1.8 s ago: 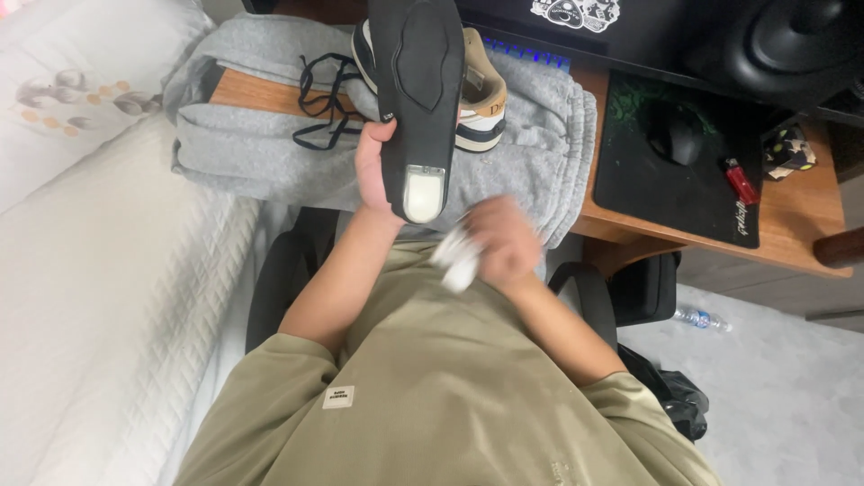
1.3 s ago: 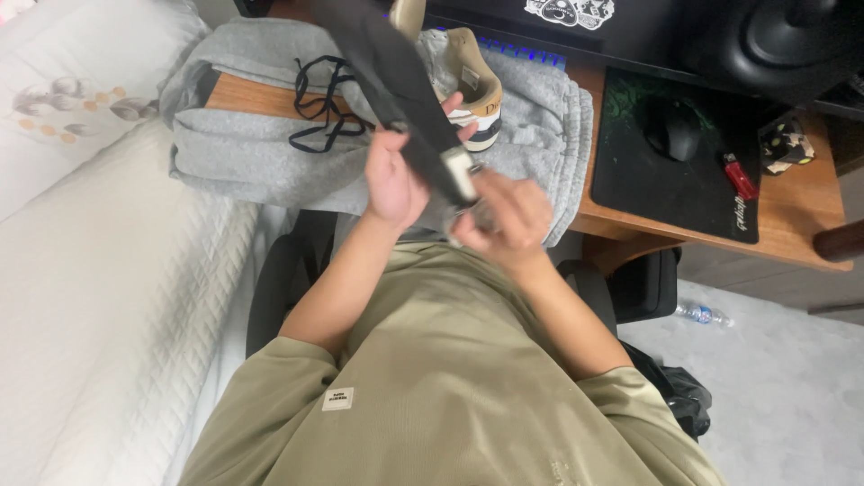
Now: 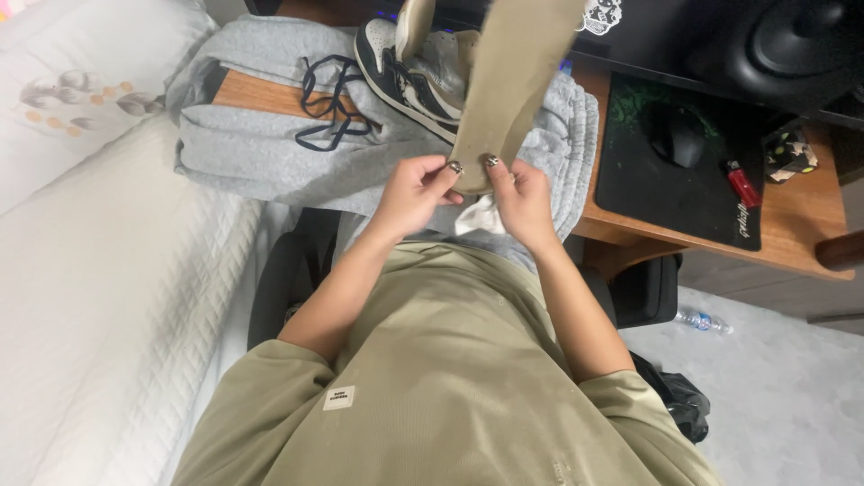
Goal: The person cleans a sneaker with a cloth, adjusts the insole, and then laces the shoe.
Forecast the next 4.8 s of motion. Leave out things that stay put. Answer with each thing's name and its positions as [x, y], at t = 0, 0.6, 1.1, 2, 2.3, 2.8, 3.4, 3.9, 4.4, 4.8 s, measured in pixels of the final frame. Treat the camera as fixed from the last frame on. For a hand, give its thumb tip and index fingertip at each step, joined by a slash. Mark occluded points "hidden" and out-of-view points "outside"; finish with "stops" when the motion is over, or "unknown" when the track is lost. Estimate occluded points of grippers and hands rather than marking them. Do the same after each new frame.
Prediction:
tan insole with black underside: [510, 81] [477, 78] [502, 93] [547, 95] [524, 85] [469, 73] [445, 79] [441, 80] [440, 76] hidden
white cleaning cloth: [479, 219] [480, 231] [483, 234] [652, 133] [621, 107] [567, 83] [547, 140] [524, 134] [506, 130] [503, 129]
navy and white sneaker: [421, 84] [421, 84] [421, 84] [431, 101] stops
left hand: [457, 169]/[462, 176] [453, 171]/[451, 171] [471, 185]/[464, 189] [409, 42]/[402, 26] [394, 61]/[385, 33] [409, 74]/[404, 31] [409, 72]/[414, 39] [411, 63]/[413, 44] [415, 52]/[415, 42] [416, 54]/[420, 37]
right hand: [494, 161]/[489, 178] [474, 186]/[473, 198] [493, 176]/[488, 168] [629, 80]/[597, 78] [602, 53]/[574, 54] [540, 35]/[540, 61] [527, 115]/[493, 101] [493, 95]/[484, 108] [477, 97]/[459, 103] [479, 92]/[460, 108]

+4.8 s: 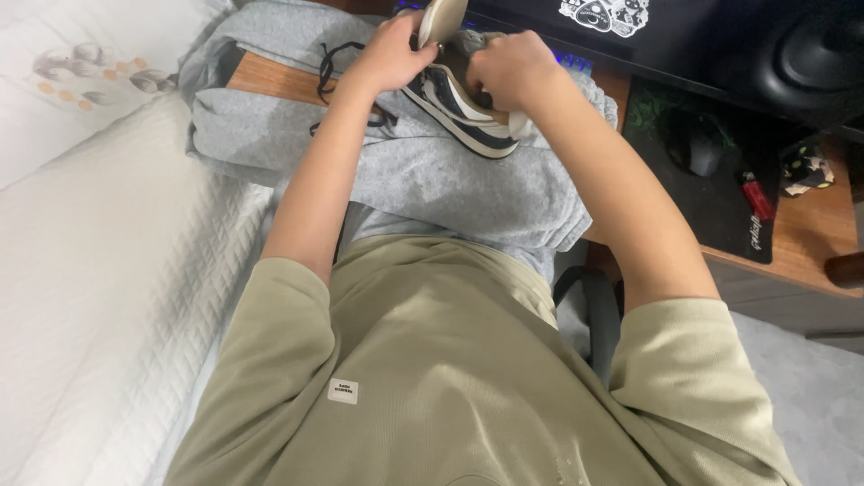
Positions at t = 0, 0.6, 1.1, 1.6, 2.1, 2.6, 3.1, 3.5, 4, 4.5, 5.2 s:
tan insole with black underside: hidden hidden hidden [476, 93] [473, 91] [484, 102] [484, 102] [495, 94] [495, 91] [494, 85] [513, 82]
white cleaning cloth: [520, 124] [519, 127] [518, 130] [529, 153] [541, 177] [553, 202] [554, 207] [545, 202] [539, 200] [537, 195] [560, 161]
navy and white sneaker: [451, 92] [451, 95] [452, 98] [462, 97] [468, 85] [470, 95] [470, 100] [483, 93] [482, 87] [481, 79] [493, 72]
dark navy shoelace: [333, 81] [333, 81] [333, 81] [333, 81] [333, 81] [333, 81] [333, 81] [333, 81] [412, 78] [406, 77] hidden
grey sweatpants: [402, 154] [402, 154] [402, 154] [402, 154] [402, 154] [402, 154] [412, 152] [419, 137] stops
left hand: [437, 42]/[443, 25] [427, 32]/[425, 25] [429, 37]/[417, 17] [439, 37]/[422, 14] [419, 58]/[403, 36] [291, 128]/[280, 92] [249, 88]/[246, 74] [269, 13]/outside [390, 93]/[368, 63] [350, 86]/[366, 69] unknown
right hand: [498, 85]/[478, 100] [482, 83]/[488, 93] [496, 110]/[488, 101] [503, 152]/[506, 142] [523, 154]/[533, 127] [519, 170]/[538, 135] [522, 171]/[539, 134] [521, 161]/[544, 128] [520, 159]/[544, 128] [519, 156]/[543, 127] [537, 132]/[567, 102]

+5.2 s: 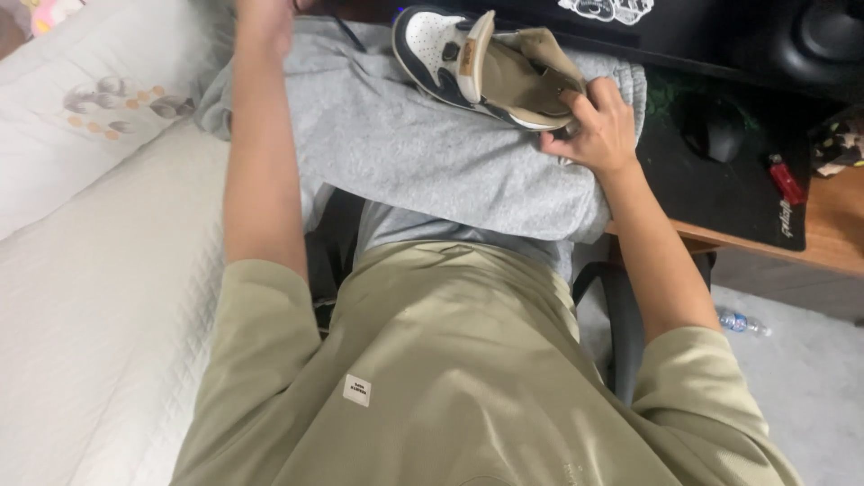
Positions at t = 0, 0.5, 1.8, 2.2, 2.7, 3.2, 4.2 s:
tan insole with black underside: [510, 78] [506, 68] [499, 82] [507, 73] [510, 110] [520, 103] [519, 99]
navy and white sneaker: [489, 70] [484, 65] [485, 77] [476, 76] [476, 87] [475, 78] [477, 72]
right hand: [538, 127]/[568, 95] [529, 126]/[568, 87] [531, 128]/[560, 89] [544, 119]/[552, 95] [545, 115]/[554, 71] [548, 104]/[553, 71] [518, 139]/[556, 61]

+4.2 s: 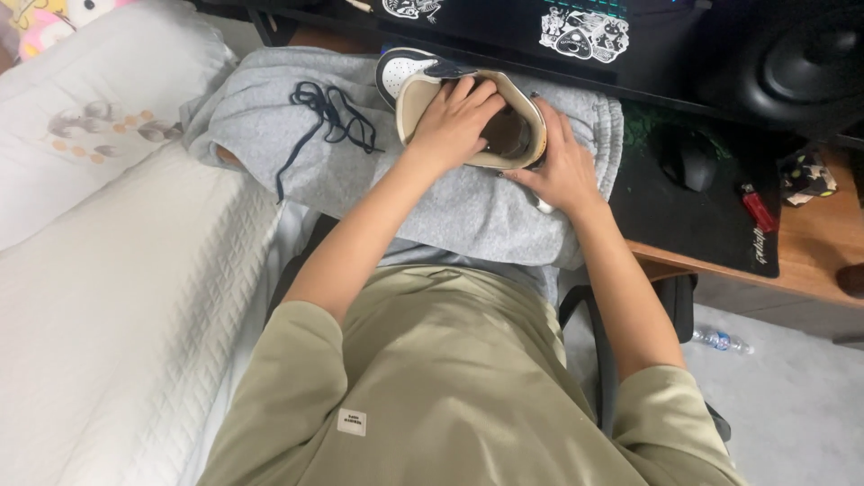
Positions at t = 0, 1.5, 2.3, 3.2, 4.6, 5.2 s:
tan insole with black underside: [502, 132] [494, 122] [501, 125] hidden [496, 139] [484, 142]
left hand: [482, 142]/[500, 101] [510, 139]/[466, 95] [526, 151]/[466, 94] [520, 142]/[461, 91] [466, 106]/[458, 101] [460, 99]/[456, 101]
right hand: [501, 172]/[537, 99] [496, 178]/[528, 111] [494, 177]/[526, 111] [496, 175]/[529, 111] [491, 182]/[524, 113] [489, 189]/[516, 121]

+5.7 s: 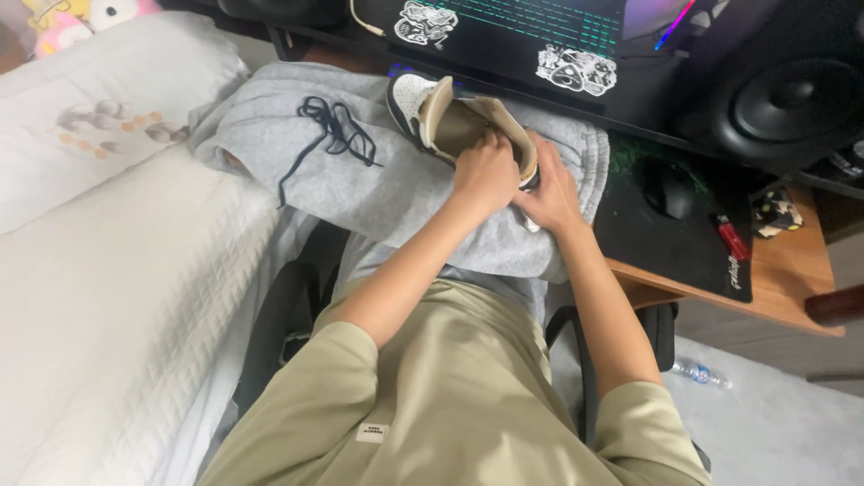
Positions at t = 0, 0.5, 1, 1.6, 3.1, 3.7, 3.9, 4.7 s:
white cleaning cloth: [532, 223] [533, 222] [533, 221] [531, 218] [548, 215] [519, 183] [514, 176] [512, 214]
navy and white sneaker: [459, 128] [461, 127] [463, 125] [461, 126] [472, 137] [469, 133] [468, 133] [465, 158]
left hand: [511, 165]/[499, 140] [510, 166]/[496, 167] [520, 182]/[512, 184] [548, 186]/[526, 168] [446, 108]/[445, 75] [484, 132]/[476, 96] [493, 126]/[481, 95] [489, 152]/[490, 153]
right hand: [491, 187]/[523, 126] [492, 185]/[524, 125] [490, 188]/[523, 125] [497, 180]/[531, 122] [546, 219]/[546, 186] [522, 167]/[514, 150] [506, 183]/[510, 150] [496, 215]/[499, 191]

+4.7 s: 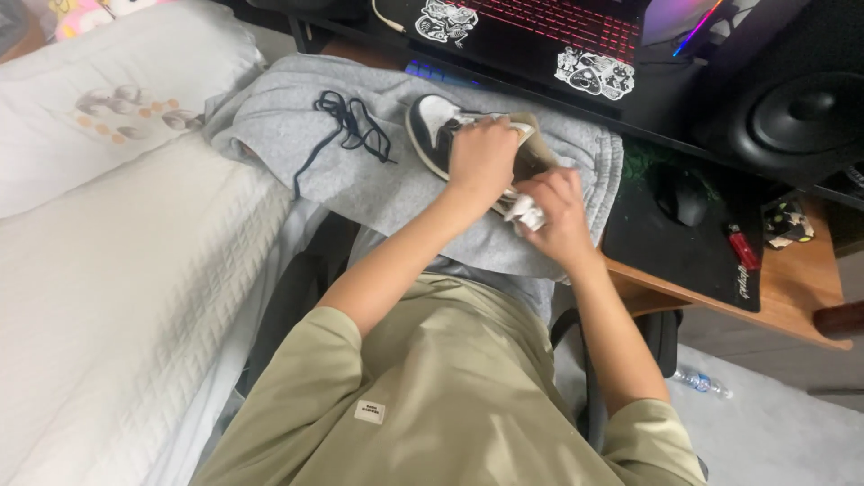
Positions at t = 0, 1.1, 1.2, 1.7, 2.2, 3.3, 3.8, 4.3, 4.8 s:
white cleaning cloth: [527, 213] [571, 164] [571, 157] [590, 147] [535, 138] [482, 181] [455, 180] [503, 165] [483, 177]
navy and white sneaker: [483, 155] [503, 161] [507, 161] [520, 170] [519, 170] [501, 178] stops
dark navy shoelace: [348, 127] [348, 127] [348, 127] [348, 127] [348, 127] [371, 122] [376, 155] [467, 115] [466, 113]
left hand: [505, 151]/[507, 152] [472, 231]/[455, 153] [484, 235]/[459, 163] [500, 245]/[485, 177] [505, 232]/[491, 170] [387, 52]/[389, 45] [470, 93]/[463, 85] [475, 109]/[462, 105] [475, 124]/[468, 116]
right hand: [510, 214]/[514, 190] [567, 166]/[556, 142] [579, 162]/[555, 137] [587, 149]/[570, 118] [511, 140]/[533, 132] [498, 168]/[504, 155] [444, 165]/[456, 160] [509, 158]/[496, 158] [477, 167]/[475, 180]

